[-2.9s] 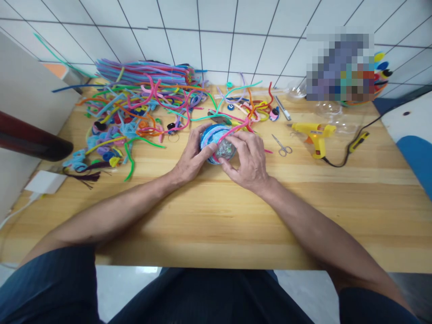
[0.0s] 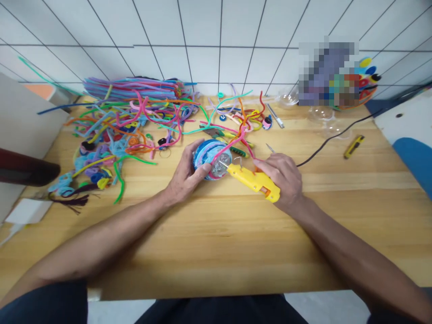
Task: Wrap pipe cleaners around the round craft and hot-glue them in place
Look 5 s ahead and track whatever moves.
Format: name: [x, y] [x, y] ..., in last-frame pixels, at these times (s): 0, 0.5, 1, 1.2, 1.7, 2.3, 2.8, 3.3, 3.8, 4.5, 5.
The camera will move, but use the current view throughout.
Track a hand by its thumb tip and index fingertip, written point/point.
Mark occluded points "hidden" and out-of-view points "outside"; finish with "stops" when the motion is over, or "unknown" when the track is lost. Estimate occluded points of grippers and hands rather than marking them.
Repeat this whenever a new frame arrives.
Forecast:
right hand: [255, 181]/[249, 161] [253, 177]/[247, 160] [250, 182]/[247, 159] [251, 178]/[246, 163] [252, 181]/[247, 169] stops

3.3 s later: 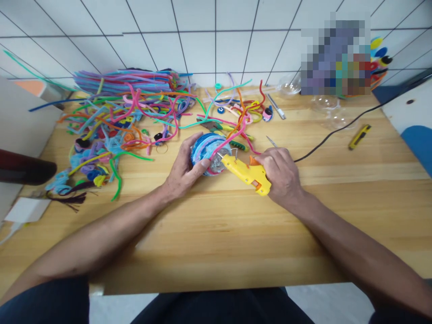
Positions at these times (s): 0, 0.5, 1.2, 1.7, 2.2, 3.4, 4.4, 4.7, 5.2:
yellow hot glue gun: [250, 175] [249, 174] [250, 175] [251, 174] [250, 178] [254, 173] [251, 171] [252, 170] [269, 162]
right hand: [249, 174]/[248, 163] [249, 174]/[247, 165] [249, 175]/[248, 165] [249, 172]/[248, 165] [249, 175]/[248, 166] [252, 172]/[250, 164] [250, 168]/[249, 163] [252, 164]/[250, 159] [251, 170]/[252, 171]

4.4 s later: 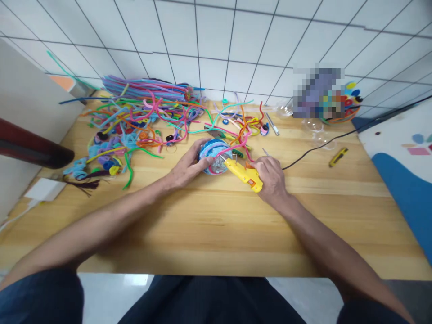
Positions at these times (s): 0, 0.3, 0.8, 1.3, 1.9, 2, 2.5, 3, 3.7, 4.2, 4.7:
yellow hot glue gun: [247, 176] [248, 174] [262, 168] [256, 162] [254, 161] [255, 161] [256, 161] [256, 164] [254, 164] [252, 164] [256, 161]
right hand: [246, 172]/[246, 168] [248, 169]/[247, 165] [247, 174]/[248, 175] [249, 171]/[250, 183] [249, 170]/[249, 179] [249, 169]/[250, 180] [250, 170]/[250, 178] [249, 173]/[252, 185] stops

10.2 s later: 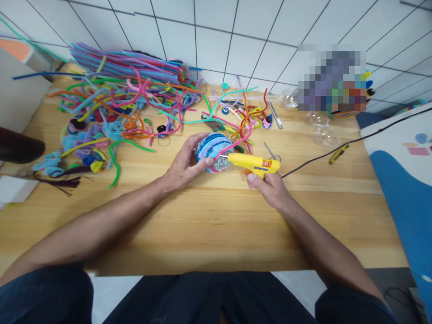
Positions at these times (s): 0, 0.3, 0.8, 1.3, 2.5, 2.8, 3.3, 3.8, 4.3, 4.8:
yellow hot glue gun: [257, 164] [260, 161] [260, 160] [263, 158] [260, 159] [264, 158] stops
right hand: [246, 174]/[245, 182] [252, 171]/[253, 187] [252, 170]/[253, 185] [255, 168]/[257, 182] [252, 170]/[254, 183] [256, 169]/[259, 182] [256, 168]/[260, 180] [256, 167]/[260, 181] [256, 168]/[257, 180] [255, 167]/[256, 179]

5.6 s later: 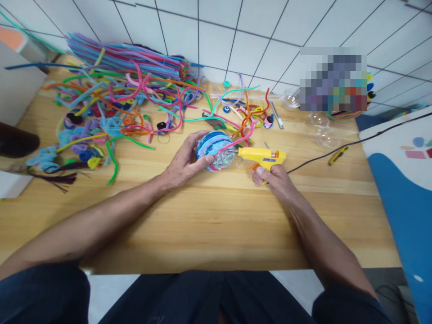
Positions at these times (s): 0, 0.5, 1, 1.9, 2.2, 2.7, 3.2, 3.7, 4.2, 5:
yellow hot glue gun: [265, 157] [266, 156] [265, 156] [257, 163] [261, 160] [265, 157] [267, 157] [261, 159] [257, 163] [267, 157]
right hand: [256, 167]/[257, 180] [256, 167]/[257, 180] [256, 167]/[257, 180] [248, 173]/[250, 187] [253, 169]/[254, 186] [257, 167]/[259, 182] [257, 167]/[261, 180] [251, 170]/[253, 184] [245, 173]/[247, 181] [257, 167]/[258, 184]

